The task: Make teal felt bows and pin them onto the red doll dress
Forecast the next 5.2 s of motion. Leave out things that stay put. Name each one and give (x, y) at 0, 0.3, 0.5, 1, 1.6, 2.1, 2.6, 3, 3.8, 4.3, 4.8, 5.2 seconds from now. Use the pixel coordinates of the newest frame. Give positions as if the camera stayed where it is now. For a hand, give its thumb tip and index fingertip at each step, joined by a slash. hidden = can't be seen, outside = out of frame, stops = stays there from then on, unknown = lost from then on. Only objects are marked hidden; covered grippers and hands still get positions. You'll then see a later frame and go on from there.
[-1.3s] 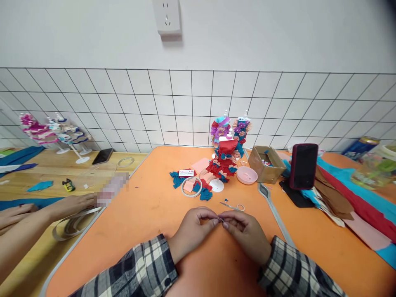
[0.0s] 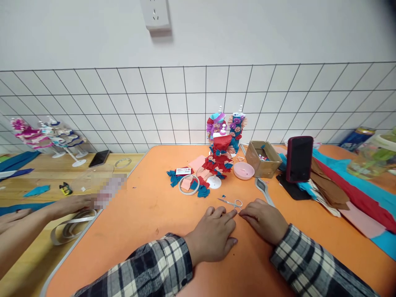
small metal scissors: (231, 202) (231, 202) (231, 202) (232, 204) (234, 208) stops
left hand: (238, 244)/(235, 229) (236, 244)/(234, 228) (236, 244)/(234, 230) (233, 244)/(230, 233) (231, 239)/(229, 223) (231, 240)/(231, 217) (231, 240)/(231, 217) (230, 241)/(231, 217) (230, 240)/(232, 217) (230, 240)/(232, 218) (230, 239)/(232, 215) (235, 230)/(237, 211)
right hand: (243, 215)/(239, 217) (253, 217)/(248, 218) (247, 210)/(240, 205) (237, 211)/(232, 205) (239, 214)/(237, 216) (242, 215)/(237, 215) (243, 220)/(232, 208) (240, 206)/(233, 205) (241, 205)/(232, 201) stops

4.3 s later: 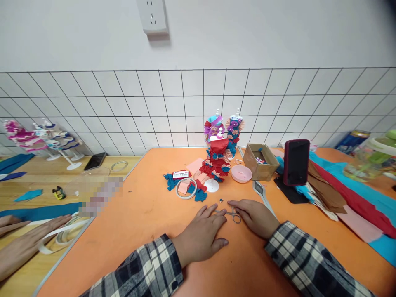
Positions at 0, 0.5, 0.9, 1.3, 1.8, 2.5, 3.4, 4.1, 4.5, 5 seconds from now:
left hand: (227, 246)/(229, 223) (227, 246)/(230, 219) (233, 236)/(234, 215) (232, 229)/(233, 218) (229, 228)/(234, 218) (225, 226)/(233, 219) (224, 227)/(227, 221) (221, 226)/(227, 221) (221, 226)/(226, 217) (184, 202)/(189, 194)
right hand: (239, 209)/(228, 203) (240, 211)/(228, 205) (239, 211)/(228, 205) (240, 204)/(233, 201) (239, 216)/(235, 214) (237, 217)/(237, 217) (250, 212)/(243, 211) (241, 213)/(238, 208) (238, 216)/(227, 216) (244, 211)/(236, 205)

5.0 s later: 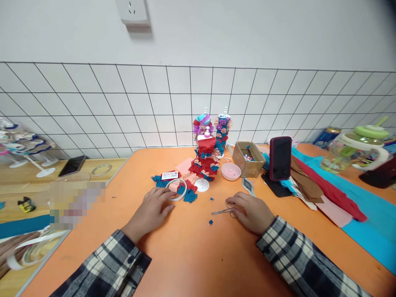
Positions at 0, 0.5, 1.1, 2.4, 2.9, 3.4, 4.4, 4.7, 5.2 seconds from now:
white tape ring: (177, 190) (173, 188) (169, 183) (162, 186) (166, 191) (158, 185) (181, 190) stops
peach fabric piece: (174, 186) (174, 186) (174, 186) (174, 186) (174, 186) (171, 193) (205, 214) (197, 226) (189, 217)
red fabric scrap: hidden (188, 186) hidden (189, 193) (183, 194) (185, 190) (189, 182) (189, 182) hidden
left hand: (173, 204)/(179, 196) (171, 197)/(175, 195) (167, 191)/(170, 189) (166, 194)/(168, 191) (167, 190)/(168, 185) (159, 190)/(161, 187) (174, 197)/(176, 190) (205, 231)/(205, 221) (191, 213)/(196, 210)
right hand: (234, 209)/(227, 203) (190, 200)/(193, 198) (186, 193)/(183, 188) (193, 197)/(193, 198) (185, 204)/(179, 197) (179, 199)/(176, 197) (210, 212)/(206, 214) (204, 226)/(201, 221) (233, 206)/(224, 201)

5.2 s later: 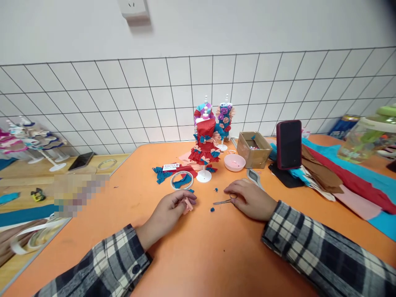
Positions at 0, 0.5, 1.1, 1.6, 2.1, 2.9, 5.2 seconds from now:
small metal scissors: (225, 201) (224, 203) (228, 206) (228, 202) (214, 221) (232, 195) hidden
left hand: (190, 201)/(195, 199) (186, 201)/(191, 206) (188, 200)/(193, 203) (192, 204)/(198, 198) (207, 211)/(208, 214) (211, 223)/(211, 212) (186, 220)/(191, 210)
right hand: (236, 196)/(227, 191) (234, 206)/(228, 203) (242, 206)/(235, 206) (228, 212)/(223, 210) (215, 229)/(211, 230) (223, 204)/(230, 199) unknown

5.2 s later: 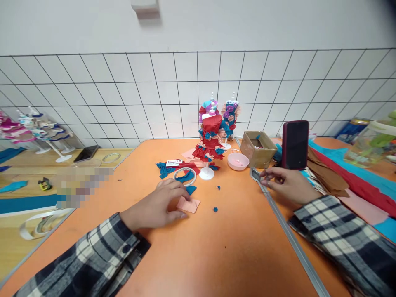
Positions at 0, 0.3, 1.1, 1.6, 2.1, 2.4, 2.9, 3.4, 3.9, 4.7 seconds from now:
small metal scissors: hidden (218, 192) (214, 198) (222, 194) (225, 186) (208, 219) (206, 224) (207, 227) (207, 230) (204, 225)
peach fabric piece: (189, 205) (192, 204) (198, 204) (197, 205) (188, 188) (182, 196) (189, 197) (193, 198) (191, 206) (187, 203)
left hand: (188, 215)/(193, 205) (188, 209)/(190, 207) (205, 206)/(208, 195) (202, 201)/(199, 207) (190, 192)/(190, 191) (187, 190)/(185, 196) (195, 200)/(193, 200) (197, 203)/(201, 197) (199, 211)/(202, 190) (196, 211)/(196, 202)

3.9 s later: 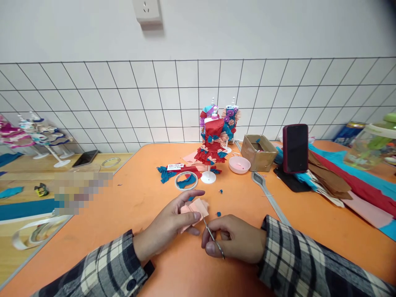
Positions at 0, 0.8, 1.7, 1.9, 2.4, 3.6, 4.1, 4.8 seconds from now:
small metal scissors: (212, 235) (208, 229) (213, 237) (213, 233) (212, 233) (212, 227) (223, 201) (229, 191)
peach fabric piece: (195, 210) (191, 207) (193, 224) (193, 217) (194, 225) (195, 227) (198, 213) (192, 209)
small peach fabric offcut: hidden hidden hidden hidden hidden hidden (210, 212) (217, 205)
left hand: (203, 215)/(205, 193) (201, 215)/(200, 206) (205, 228)/(200, 232) (202, 218)/(209, 208) (204, 219)/(204, 230) (207, 220)/(208, 232) (203, 204)/(211, 209) (203, 204)/(202, 201)
right hand: (204, 253)/(205, 252) (204, 261)/(207, 258) (214, 257)/(210, 262) (212, 255)/(211, 256) (212, 253)/(208, 256) (208, 240)/(205, 244) (210, 208)/(220, 205) (221, 197)/(221, 191)

